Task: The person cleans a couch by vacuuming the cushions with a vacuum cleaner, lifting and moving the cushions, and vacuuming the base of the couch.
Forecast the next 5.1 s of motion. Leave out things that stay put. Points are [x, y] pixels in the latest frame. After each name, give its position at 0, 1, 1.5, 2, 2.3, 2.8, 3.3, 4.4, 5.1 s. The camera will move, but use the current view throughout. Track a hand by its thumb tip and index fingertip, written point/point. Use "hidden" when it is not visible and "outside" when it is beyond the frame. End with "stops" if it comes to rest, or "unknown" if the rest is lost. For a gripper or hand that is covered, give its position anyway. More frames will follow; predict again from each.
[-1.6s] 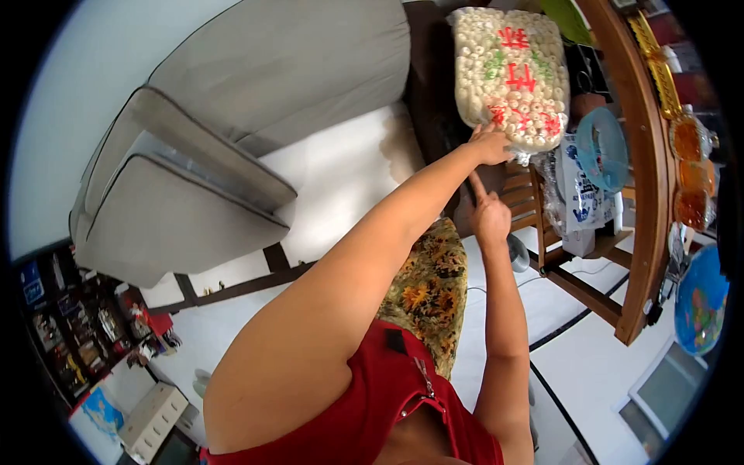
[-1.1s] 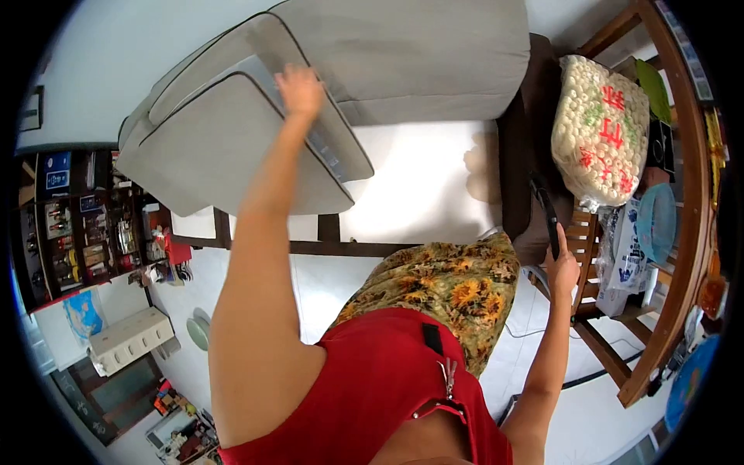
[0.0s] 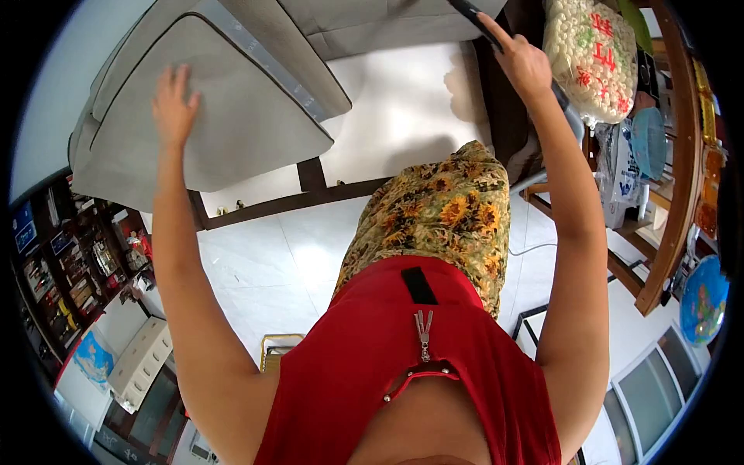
black vacuum wand with grey hose: [484, 26] [453, 101] [457, 93] [392, 46] [324, 10] [284, 51] [142, 127] [98, 156] [89, 172]
grey seat cushion: [203, 116] [219, 120] [215, 113] [205, 162] [196, 180] [170, 188] [201, 172] [125, 221] [115, 177]
left hand: [193, 92]/[184, 66] [190, 52]/[168, 30] [187, 61]/[160, 42] [186, 147]/[156, 131] [185, 184]/[159, 169] [113, 213]/[106, 208] [102, 222]/[94, 228] [76, 250]/[87, 243] [107, 197]/[103, 198]
right hand: [502, 46]/[479, 14] [471, 117]/[449, 93] [472, 121]/[461, 91] [421, 84]/[398, 41] [356, 26]/outside [328, 86]/[283, 52] [186, 151]/[140, 139] [129, 183]/[97, 174] [114, 184]/[87, 185]

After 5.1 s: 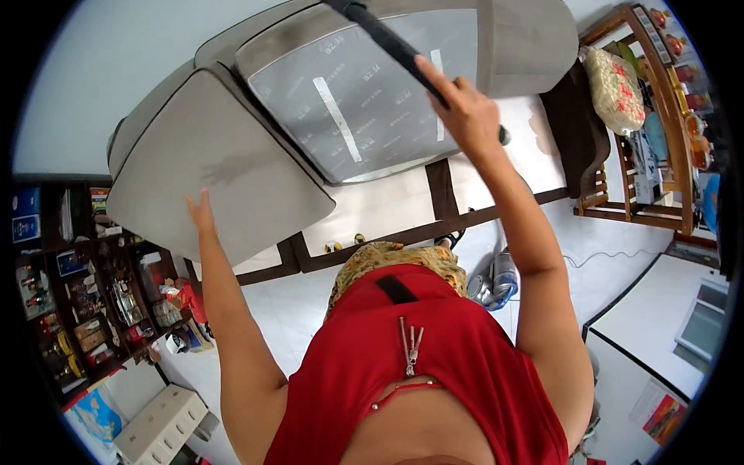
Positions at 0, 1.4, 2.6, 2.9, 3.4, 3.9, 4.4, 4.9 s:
black vacuum wand with grey hose: [405, 56] [562, 93] [551, 74] [560, 74] [562, 53] [417, 69] [528, 81] [545, 48]
grey seat cushion: [215, 169] [180, 114] stops
grey seat cushion: [370, 95] [386, 83] [424, 136] [437, 158] [423, 185] [262, 184] [280, 177] [272, 153]
left hand: [203, 187]/[186, 194] [388, 6]/outside [223, 188]/[236, 170] [234, 214]/[243, 192] [167, 291]/[170, 262] [199, 194]/[183, 204] [268, 161]/[246, 178] [415, 139]/[396, 139]
right hand: [433, 96]/[418, 61] [581, 124]/[569, 99] [577, 114]/[573, 99] [586, 114]/[582, 99] [599, 112]/[596, 88] [445, 97]/[423, 62] [541, 103]/[531, 72] [555, 67]/[545, 41]

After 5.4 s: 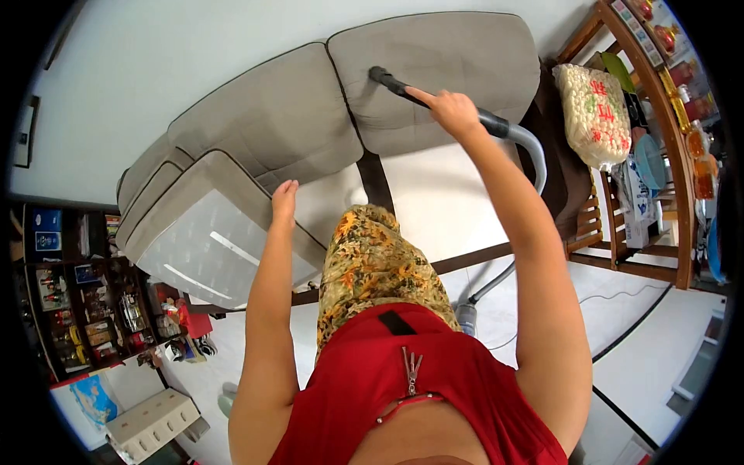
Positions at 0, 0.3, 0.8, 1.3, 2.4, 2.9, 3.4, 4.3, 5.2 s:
black vacuum wand with grey hose: [412, 94] [468, 87] [442, 72] [549, 77] [528, 67] [484, 89] [414, 110] [484, 85] [489, 79]
grey back cushion: [432, 79] [432, 79] [426, 74] [442, 76] [438, 78] [431, 75] [418, 87] [412, 86] [419, 71]
left hand: [296, 181]/[293, 181] [311, 94]/[298, 93] [364, 33]/[346, 30] [383, 47]/[360, 45] [348, 67]/[347, 54] [342, 59]/[339, 47] [332, 51]/[329, 40] stops
right hand: [440, 105]/[411, 84] [497, 109]/[474, 85] [476, 98]/[452, 70] [561, 117]/[557, 81] [549, 106]/[535, 68] [521, 119]/[495, 94] [462, 125]/[424, 108] [511, 108]/[486, 79] [523, 105]/[495, 77]

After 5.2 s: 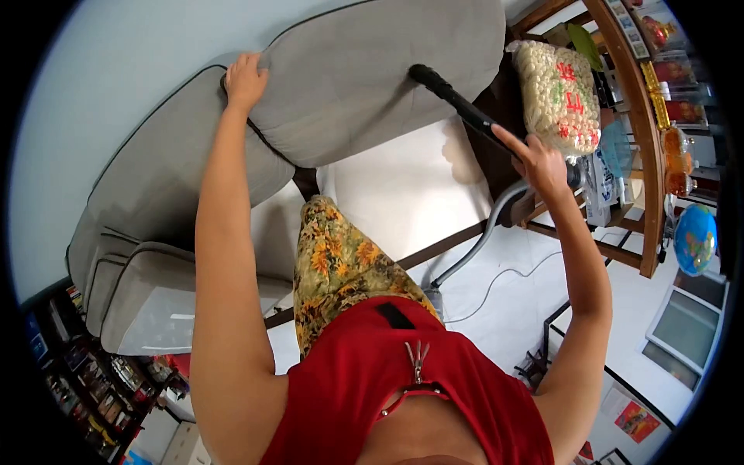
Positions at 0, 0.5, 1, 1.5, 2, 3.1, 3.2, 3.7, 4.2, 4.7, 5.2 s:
black vacuum wand with grey hose: [479, 120] [422, 72] [542, 41] [268, 14] [315, 22] [370, 11] [305, 25] [331, 15] [253, 49] [398, 1] [317, 38]
grey back cushion: [372, 76] [365, 61] [363, 52] [357, 67] [341, 64] [331, 62] [332, 64] [335, 61] [343, 57] [331, 62] [342, 59]
left hand: [261, 69]/[258, 55] [269, 63]/[259, 69] [292, 101]/[275, 102] [300, 123]/[284, 126] [296, 122]/[279, 126] [289, 114]/[274, 125] stops
right hand: [516, 151]/[491, 124] [494, 103]/[449, 65] [602, 103]/[586, 50] [308, 24]/[273, 5] [340, 28]/[312, 15] [400, 26]/[370, 5] [340, 34]/[309, 15] [359, 26]/[333, 8] [277, 55]/[253, 39] [427, 12]/outside [352, 40]/[318, 27]

